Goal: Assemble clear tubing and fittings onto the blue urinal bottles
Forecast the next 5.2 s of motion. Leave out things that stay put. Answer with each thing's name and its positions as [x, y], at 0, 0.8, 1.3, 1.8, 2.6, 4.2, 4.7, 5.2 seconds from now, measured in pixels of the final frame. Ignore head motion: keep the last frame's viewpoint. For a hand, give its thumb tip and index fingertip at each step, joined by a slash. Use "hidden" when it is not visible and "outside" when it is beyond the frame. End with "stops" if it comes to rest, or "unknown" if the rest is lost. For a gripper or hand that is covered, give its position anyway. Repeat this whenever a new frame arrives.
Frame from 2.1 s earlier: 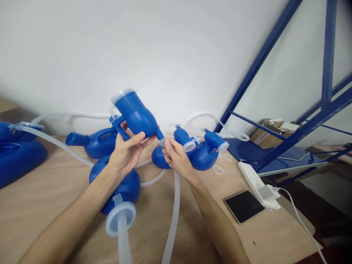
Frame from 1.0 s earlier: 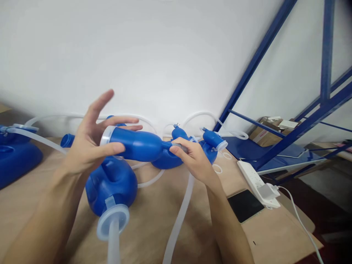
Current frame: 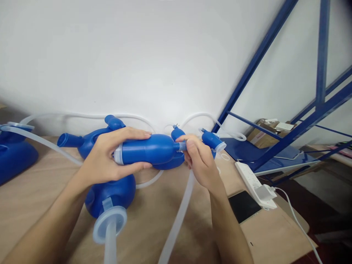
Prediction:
blue funnel cup with handle: [147, 150] [137, 148] [127, 156] [124, 146] [122, 150] [79, 161] [100, 157] [159, 122]
clear corrugated tube: [184, 205] [183, 202] [172, 210] [185, 205] [173, 206] [126, 210] [138, 208] [148, 204]
blue urinal bottle with clear cap: [111, 192] [111, 192] [111, 192] [111, 192] [111, 192] [101, 191] [109, 190] [143, 142]
left hand: [150, 165]/[155, 141] [139, 155]/[138, 136] [127, 160]/[131, 139] [118, 150]/[123, 131] [122, 153]/[124, 135] [74, 162]/[55, 152] [83, 167]/[72, 144] [115, 178]/[118, 156]
right hand: [187, 139]/[175, 148] [187, 134]/[174, 136] [176, 152]/[167, 158] [169, 157]/[167, 152] [163, 153]/[158, 153] [112, 219]/[103, 199] [114, 213]/[106, 199] [139, 146]/[138, 137]

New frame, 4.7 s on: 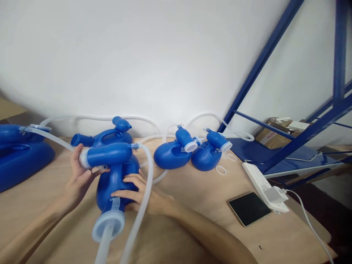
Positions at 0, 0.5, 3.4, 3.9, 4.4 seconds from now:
blue funnel cup with handle: [108, 155] [162, 122] [151, 130] stops
clear corrugated tube: [144, 205] [147, 199] [184, 247] stops
blue urinal bottle with clear cap: [117, 186] [147, 141] [149, 152] stops
blue urinal bottle with open neck: [110, 138] [110, 138] hidden hidden [158, 208]
blue funnel cup with handle: [122, 124] [122, 124] hidden hidden [182, 193]
white plastic ring: [221, 170] [221, 170] [234, 168] [217, 161] [165, 163]
white plastic ring: [232, 157] [232, 157] hidden [227, 164] [178, 178]
left hand: [93, 165]/[83, 143] [122, 176]/[124, 155] unknown
right hand: [121, 208]/[114, 195] [144, 146]/[143, 137] [228, 163]/[231, 161] [216, 171]/[213, 162] [159, 187]/[158, 170]

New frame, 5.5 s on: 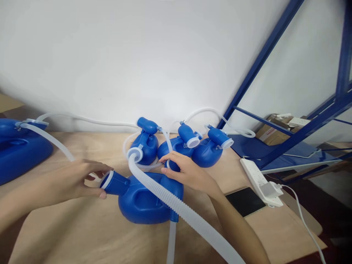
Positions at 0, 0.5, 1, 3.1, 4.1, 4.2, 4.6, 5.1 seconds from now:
blue urinal bottle with open neck: [147, 199] [150, 202] [149, 212] [154, 221] stops
blue funnel cup with handle: [174, 185] [170, 187] [168, 196] [159, 205] [155, 199] stops
white plastic ring: [107, 180] [115, 178] [109, 201] [108, 180] stops
white plastic ring: [172, 164] [172, 162] [182, 169] hidden [169, 170] [171, 169] [170, 167] [169, 166]
left hand: [111, 187]/[114, 177] [118, 186]/[125, 170] [122, 204]/[131, 191] [142, 203]/[170, 186] [158, 218]/[162, 197] [157, 216]/[161, 198] [156, 214]/[163, 196] [153, 222]/[164, 200]
right hand: [161, 169]/[157, 163] [165, 163]/[161, 164] [175, 169]/[170, 167] unknown

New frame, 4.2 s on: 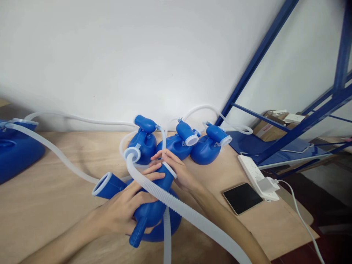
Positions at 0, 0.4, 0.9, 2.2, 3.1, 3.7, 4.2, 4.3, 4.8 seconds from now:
blue urinal bottle with open neck: [153, 224] [153, 224] [153, 224] [144, 196] [137, 194] [134, 194] stops
blue funnel cup with handle: [153, 202] [155, 199] [153, 200] [155, 163] [153, 164] [153, 165] [151, 161] [150, 162] [149, 157]
white plastic ring: [169, 169] [168, 167] [167, 167] [155, 144] [155, 146] hidden hidden hidden hidden
clear plastic lid with strap: hidden hidden hidden hidden [191, 153] [149, 144] [144, 144] [144, 143] [143, 139]
left hand: [156, 218]/[160, 199] [155, 216]/[162, 198] [152, 223]/[163, 200] [154, 180]/[158, 156] [120, 181]/[126, 166] unknown
right hand: [160, 153]/[155, 158] [172, 147]/[154, 164] [173, 165]/[144, 156] [215, 157]/[215, 149] [200, 155]/[198, 150] [156, 144]/[151, 140] [144, 186]/[152, 144] [144, 184]/[151, 146] [143, 178]/[148, 138]

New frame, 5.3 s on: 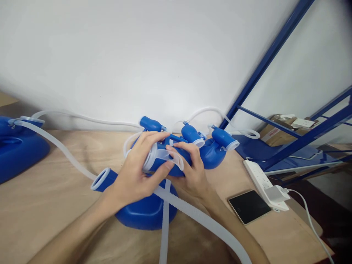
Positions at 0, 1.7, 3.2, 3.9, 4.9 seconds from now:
blue funnel cup with handle: [173, 160] [178, 157] [161, 159] [172, 172] [194, 158]
clear plastic lid with strap: [151, 158] hidden [131, 158] [151, 175] [175, 150]
right hand: [164, 168]/[165, 146] [168, 163]/[157, 162] [196, 170]/[180, 134] [171, 171]/[169, 150] [205, 150]/[197, 145]

